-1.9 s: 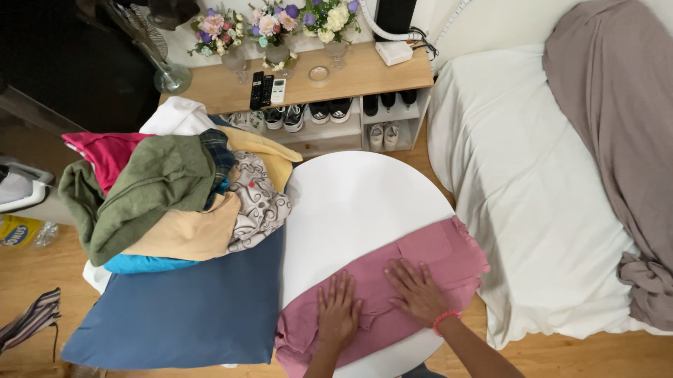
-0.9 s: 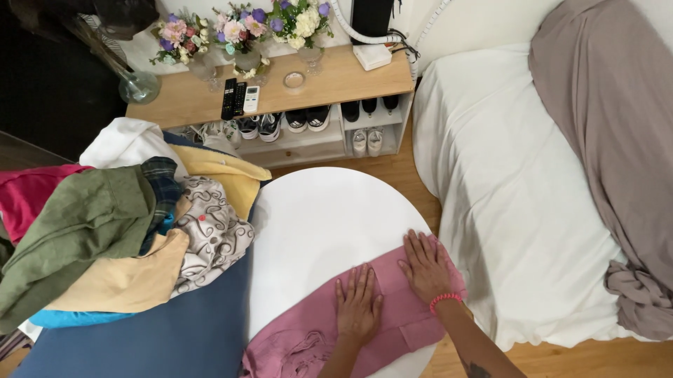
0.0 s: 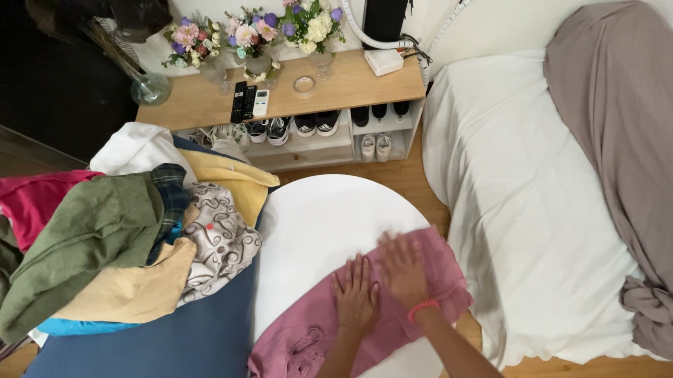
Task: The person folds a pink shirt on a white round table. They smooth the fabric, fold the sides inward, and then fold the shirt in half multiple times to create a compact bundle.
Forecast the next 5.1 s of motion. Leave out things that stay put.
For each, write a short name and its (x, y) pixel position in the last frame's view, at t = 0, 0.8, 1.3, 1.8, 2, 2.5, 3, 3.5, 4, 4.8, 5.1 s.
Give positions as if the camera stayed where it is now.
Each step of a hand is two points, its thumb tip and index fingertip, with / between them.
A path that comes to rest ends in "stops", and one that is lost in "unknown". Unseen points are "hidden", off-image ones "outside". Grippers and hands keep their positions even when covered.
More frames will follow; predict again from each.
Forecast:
pink shirt: (366, 310) (362, 316) (366, 320) (355, 322) (356, 317) (358, 312) (361, 308) (362, 308) (367, 306) (373, 310) (373, 312)
left hand: (375, 283)/(363, 258) (315, 318)/(299, 295) (296, 346)/(285, 319) (350, 349)/(343, 325) (357, 334)/(355, 321) (343, 318)/(342, 315) (337, 303)/(336, 300) (346, 297)/(333, 294) (363, 291)/(350, 271) (380, 300)/(366, 275) (376, 300)/(360, 276)
right hand: (378, 263)/(382, 237) (361, 293)/(368, 260) (347, 309)/(348, 276) (357, 345)/(358, 300) (366, 334)/(359, 303) (402, 308)/(387, 284) (446, 259)/(438, 237) (427, 241)/(427, 230) (400, 257)/(408, 232) (379, 285)/(383, 255) (405, 269)/(412, 240)

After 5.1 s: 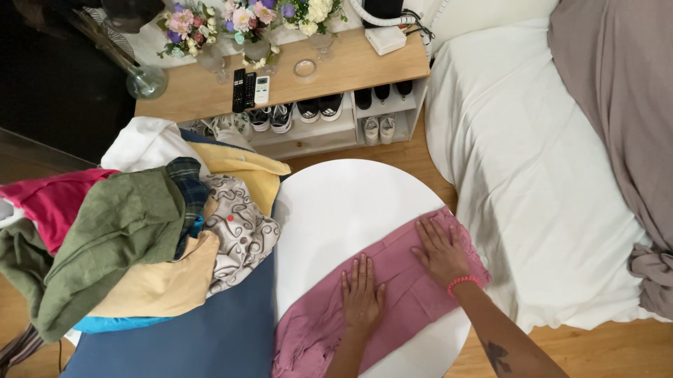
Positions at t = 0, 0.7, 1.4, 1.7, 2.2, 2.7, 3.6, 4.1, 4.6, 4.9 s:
left hand: (383, 283)/(367, 259) (333, 294)/(318, 273) (327, 347)/(302, 324) (330, 346)/(323, 337) (307, 355)/(302, 346) (312, 340)/(301, 325) (338, 325)/(322, 301) (357, 325)/(352, 313) (345, 312)/(336, 294) (347, 316)/(343, 311)
right hand: (412, 251)/(417, 222) (398, 257)/(401, 229) (450, 221)/(457, 203) (362, 298)/(350, 282) (372, 292)/(367, 287) (369, 293)/(357, 279) (405, 273)/(396, 249) (409, 287)/(395, 273) (448, 235)/(442, 225) (465, 232)/(456, 217)

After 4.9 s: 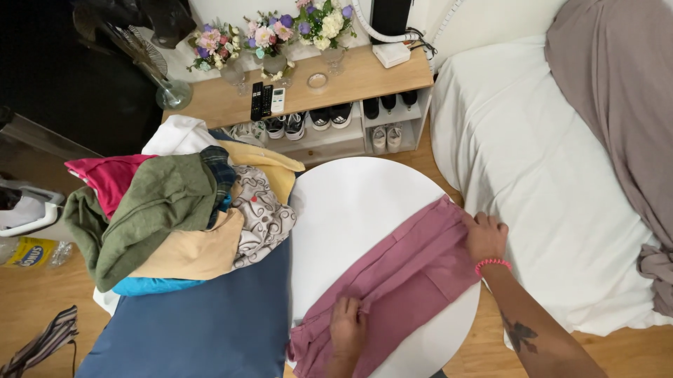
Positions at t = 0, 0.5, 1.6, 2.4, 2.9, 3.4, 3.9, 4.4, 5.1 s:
left hand: (360, 308)/(356, 303) (362, 322)/(359, 310) (331, 355)/(324, 332) (356, 307)/(352, 305) (375, 306)/(364, 295) (366, 307)/(363, 301) (386, 314)/(378, 307) (370, 304)/(367, 302) (385, 319)/(370, 294)
right hand: (473, 228)/(463, 214) (409, 279)/(395, 268) (403, 295)/(390, 275) (448, 242)/(451, 244) (450, 226)/(453, 231) (458, 230)/(463, 229) (470, 234)/(483, 226) (466, 224)/(470, 220) (410, 258)/(417, 230)

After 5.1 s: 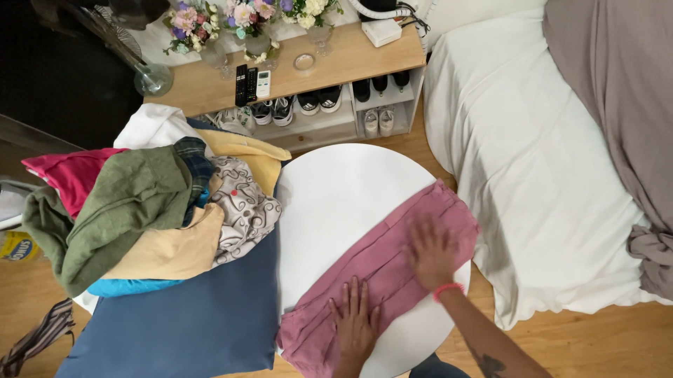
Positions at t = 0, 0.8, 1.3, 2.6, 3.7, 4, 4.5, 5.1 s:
left hand: (377, 306)/(362, 282) (301, 319)/(294, 305) (301, 335)/(299, 320) (373, 299)/(359, 270) (375, 270)/(375, 263) (352, 291)/(351, 278) (369, 287)/(356, 274) (339, 288)/(325, 268)
right hand: (403, 245)/(410, 217) (361, 285)/(357, 271) (397, 257)/(386, 244) (443, 221)/(453, 208) (433, 211)/(433, 209) (450, 212)/(451, 207) (436, 221)/(455, 206) (393, 263)/(387, 239)

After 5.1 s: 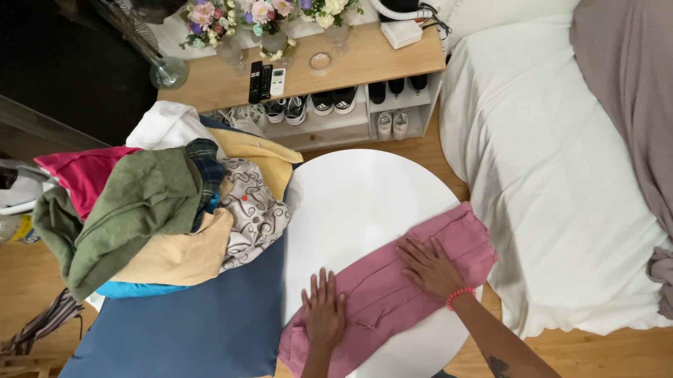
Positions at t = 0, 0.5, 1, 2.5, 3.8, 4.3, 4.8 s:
pink shirt: (387, 288) (384, 289) (387, 296) (379, 293) (374, 295) (361, 312) (360, 307)
left hand: (344, 294)/(332, 272) (320, 310)/(309, 288) (355, 371)/(330, 324) (366, 318)/(355, 291) (452, 289)/(440, 257) (370, 266)/(398, 268) (366, 288)/(362, 282)
right hand: (402, 272)/(397, 246) (432, 253)/(432, 227) (371, 354)/(363, 307) (407, 288)/(411, 256) (467, 257)/(476, 250) (403, 289)/(399, 271) (404, 279)/(405, 267)

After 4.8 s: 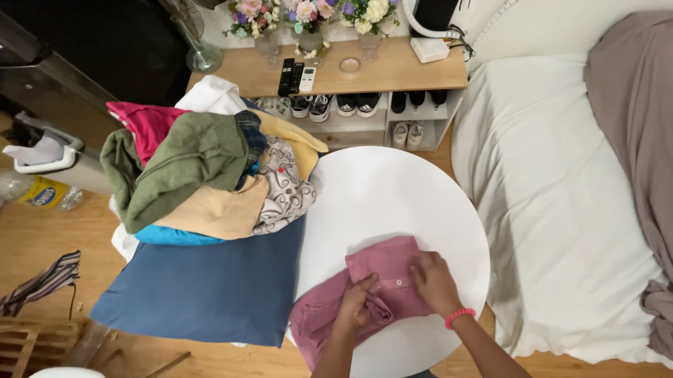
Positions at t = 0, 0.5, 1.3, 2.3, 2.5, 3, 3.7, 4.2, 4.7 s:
pink shirt: (368, 291) (353, 311) (380, 303) (384, 292) (384, 292) (388, 292) (386, 291) (384, 288) (380, 286)
left hand: (375, 275)/(371, 270) (328, 312)/(327, 305) (349, 306)/(346, 299) (343, 293)/(338, 289) (332, 278)/(323, 283) (335, 270)/(333, 287) (340, 272)/(344, 283) (337, 273)/(334, 264) (345, 276)/(331, 262)
right hand: (413, 267)/(414, 257) (379, 290)/(390, 260) (382, 302)/(379, 272) (398, 283)/(402, 254) (398, 284)/(402, 255) (360, 289)/(360, 261) (364, 296)/(365, 266) stops

